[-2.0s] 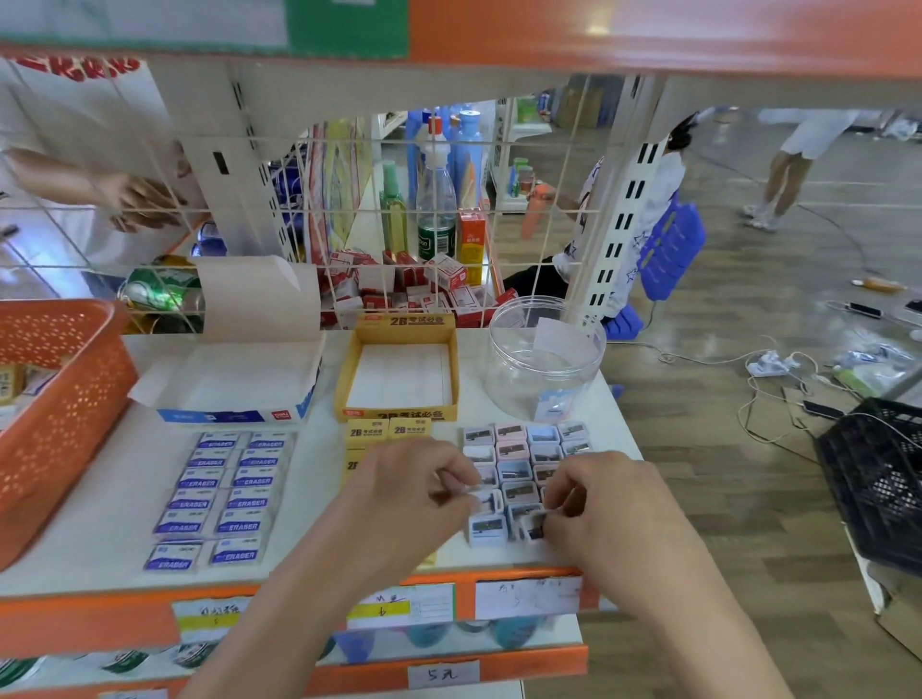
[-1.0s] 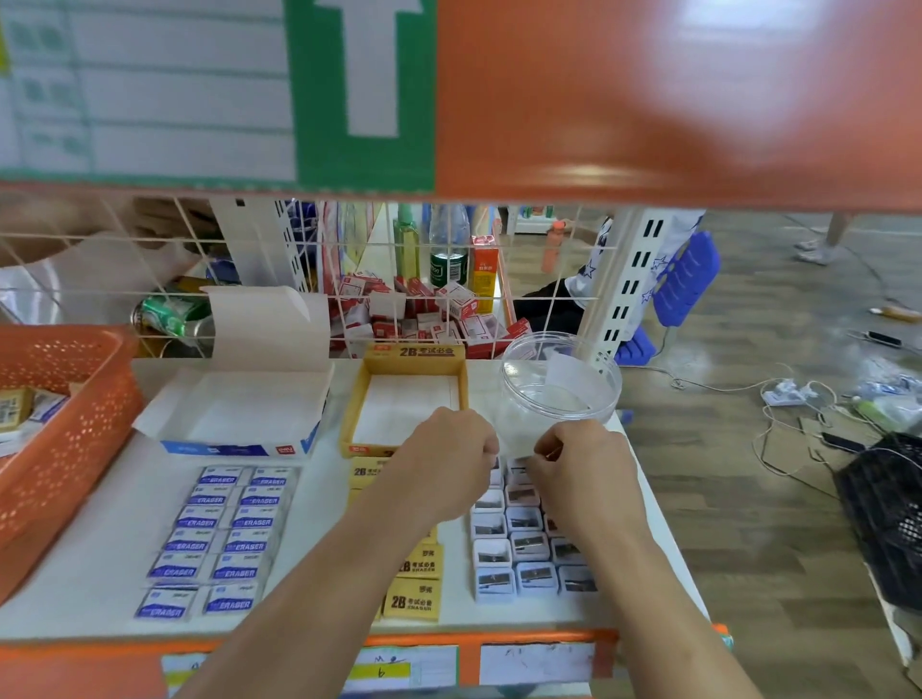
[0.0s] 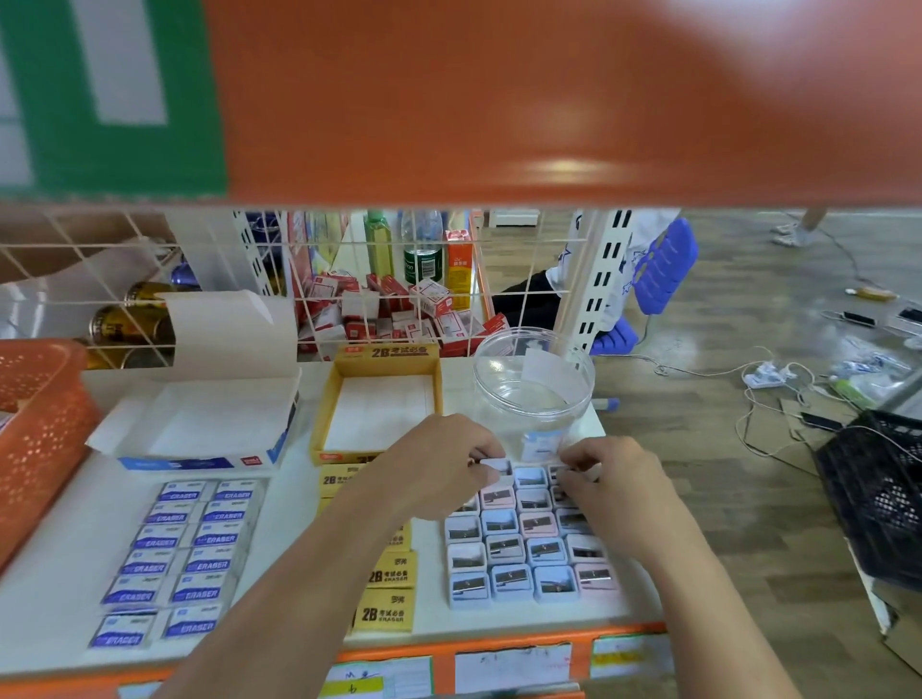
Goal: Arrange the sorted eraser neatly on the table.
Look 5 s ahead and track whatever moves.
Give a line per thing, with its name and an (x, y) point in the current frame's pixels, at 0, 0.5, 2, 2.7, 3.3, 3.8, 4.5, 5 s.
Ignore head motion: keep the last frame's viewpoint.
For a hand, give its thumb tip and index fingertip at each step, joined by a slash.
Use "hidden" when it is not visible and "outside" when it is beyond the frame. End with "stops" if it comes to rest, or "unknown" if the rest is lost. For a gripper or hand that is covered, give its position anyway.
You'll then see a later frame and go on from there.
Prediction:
pink pencil sharpener: hidden hidden hidden hidden hidden outside (243, 464) (538, 478)
white pencil sharpener: hidden hidden hidden hidden hidden hidden (177, 436) (447, 475)
left hand: (497, 462)/(504, 444) (498, 465)/(505, 447) (288, 422)/(317, 394) outside outside outside (181, 442)/(166, 429) (460, 478)/(474, 435)
right hand: (565, 467)/(550, 460) (563, 468)/(543, 454) (374, 421)/(336, 396) outside outside outside (258, 460)/(239, 461) (531, 487)/(531, 476)

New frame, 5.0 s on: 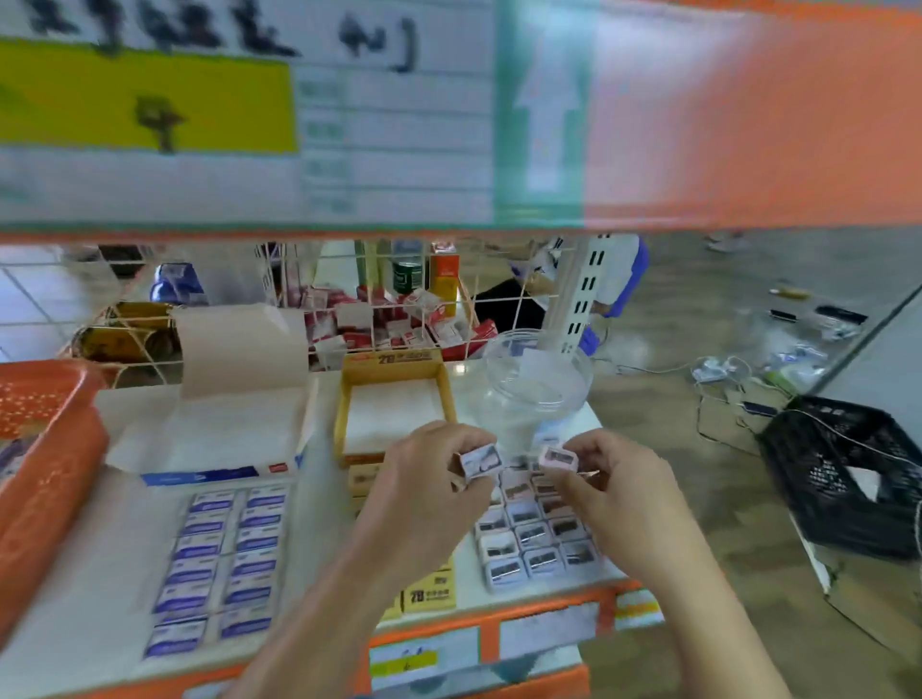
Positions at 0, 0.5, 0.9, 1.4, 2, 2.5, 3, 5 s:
white pencil sharpener: (480, 461) (481, 455) (493, 460) (553, 450) (580, 453) (574, 454) (570, 455) hidden
left hand: (492, 463)/(500, 424) (491, 454)/(490, 418) (505, 457)/(502, 422) (558, 452)/(558, 400) (549, 453)/(539, 414) (553, 466)/(533, 459) (550, 468)/(531, 456) unknown
right hand: (550, 468)/(551, 458) (549, 457)/(541, 432) (539, 458)/(533, 443) (561, 472)/(546, 436) (590, 437)/(597, 459) (577, 431)/(586, 455) (569, 436)/(591, 470) outside

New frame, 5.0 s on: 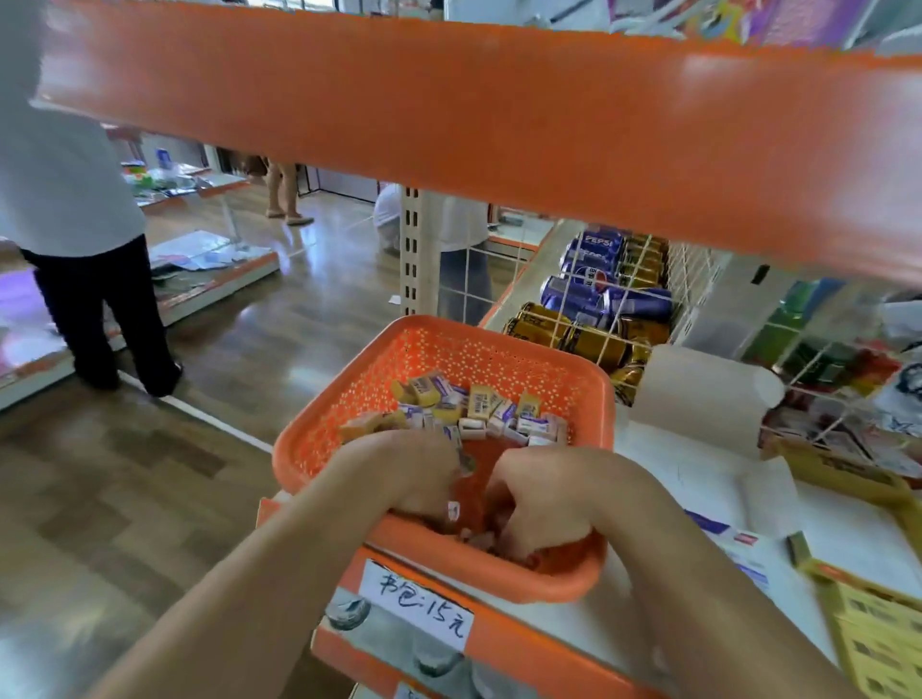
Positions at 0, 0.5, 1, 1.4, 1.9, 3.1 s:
white pencil sharpener: hidden (459, 493) (668, 437) outside outside outside
pink pencil sharpener: hidden (501, 494) (727, 483) outside outside outside
right hand: (504, 546)/(503, 542) (507, 472)/(483, 475) (688, 509)/(700, 469) outside outside outside

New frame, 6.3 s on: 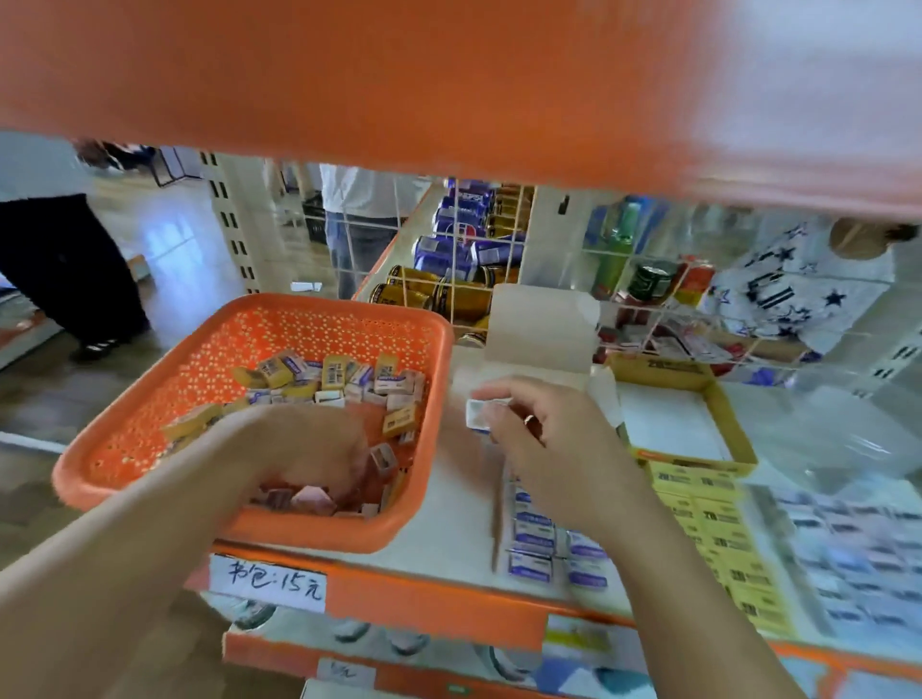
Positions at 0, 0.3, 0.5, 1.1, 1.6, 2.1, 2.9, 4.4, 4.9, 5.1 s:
white pencil sharpener: hidden (388, 392) (524, 374) (831, 486) (844, 529) (838, 525) (835, 526) (883, 539) stops
white pencil sharpener: (484, 414) (502, 426) (566, 417) (877, 504) outside (911, 543) outside outside outside outside
right hand: (482, 401)/(454, 397) (498, 440)/(472, 406) (555, 426)/(547, 401) (868, 494)/(869, 502) outside (887, 540)/(904, 536) (897, 561)/(885, 511) outside outside outside

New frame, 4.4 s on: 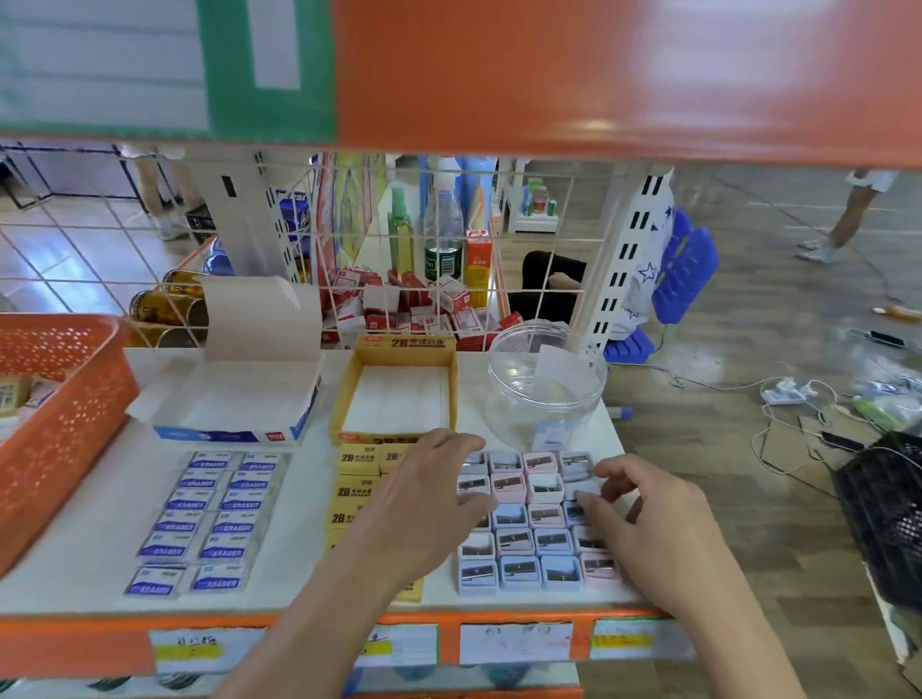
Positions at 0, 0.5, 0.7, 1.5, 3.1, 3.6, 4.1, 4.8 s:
white and blue eraser: hidden hidden hidden hidden hidden outside outside (236, 448)
left hand: (497, 479)/(487, 416) (497, 479)/(484, 420) (496, 482)/(486, 421) (350, 438)/(339, 375) outside unknown
right hand: (578, 496)/(585, 475) (593, 511)/(590, 489) (588, 508)/(592, 482) (391, 449)/(387, 403) outside outside outside (236, 461)/(238, 460)

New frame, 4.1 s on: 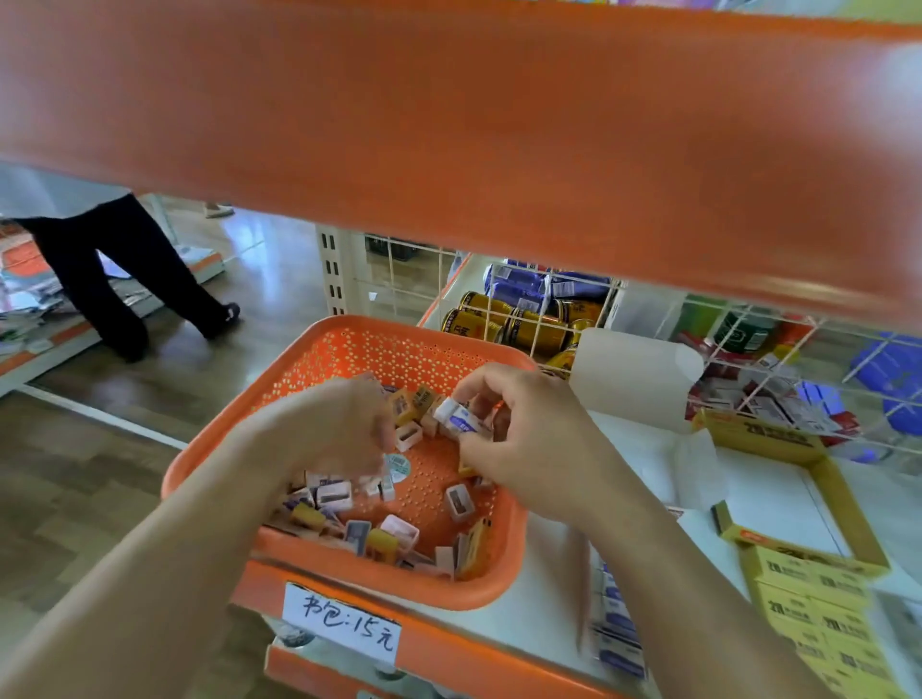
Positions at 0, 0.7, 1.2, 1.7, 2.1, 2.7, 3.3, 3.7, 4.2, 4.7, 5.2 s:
white and blue eraser: hidden (688, 526) (655, 595) (637, 641) (648, 649) (662, 628) (647, 642) (653, 660) (661, 656) (661, 656) (645, 656)
white and blue eraser: (461, 421) (720, 538) (729, 634) outside (736, 698) (727, 662) (735, 685) (732, 686) (722, 680) (718, 676) (717, 684)
left hand: (394, 457)/(400, 449) (674, 516)/(682, 487) (632, 603)/(665, 592) (616, 639)/(650, 628) (630, 645)/(657, 640) (627, 607)/(638, 561) (631, 653)/(636, 631) (646, 677)/(630, 644) (651, 658)/(643, 635) (638, 645)/(643, 621) (546, 450)/(556, 406)
right hand: (461, 429)/(446, 405) (700, 550)/(708, 551) (701, 641)/(698, 625) outside/(689, 684) (678, 678)/(695, 648) (683, 636)/(683, 661) (693, 647)/(693, 614) (683, 671)/(707, 643) (684, 676)/(724, 668) (684, 691)/(737, 685) (570, 478)/(563, 432)

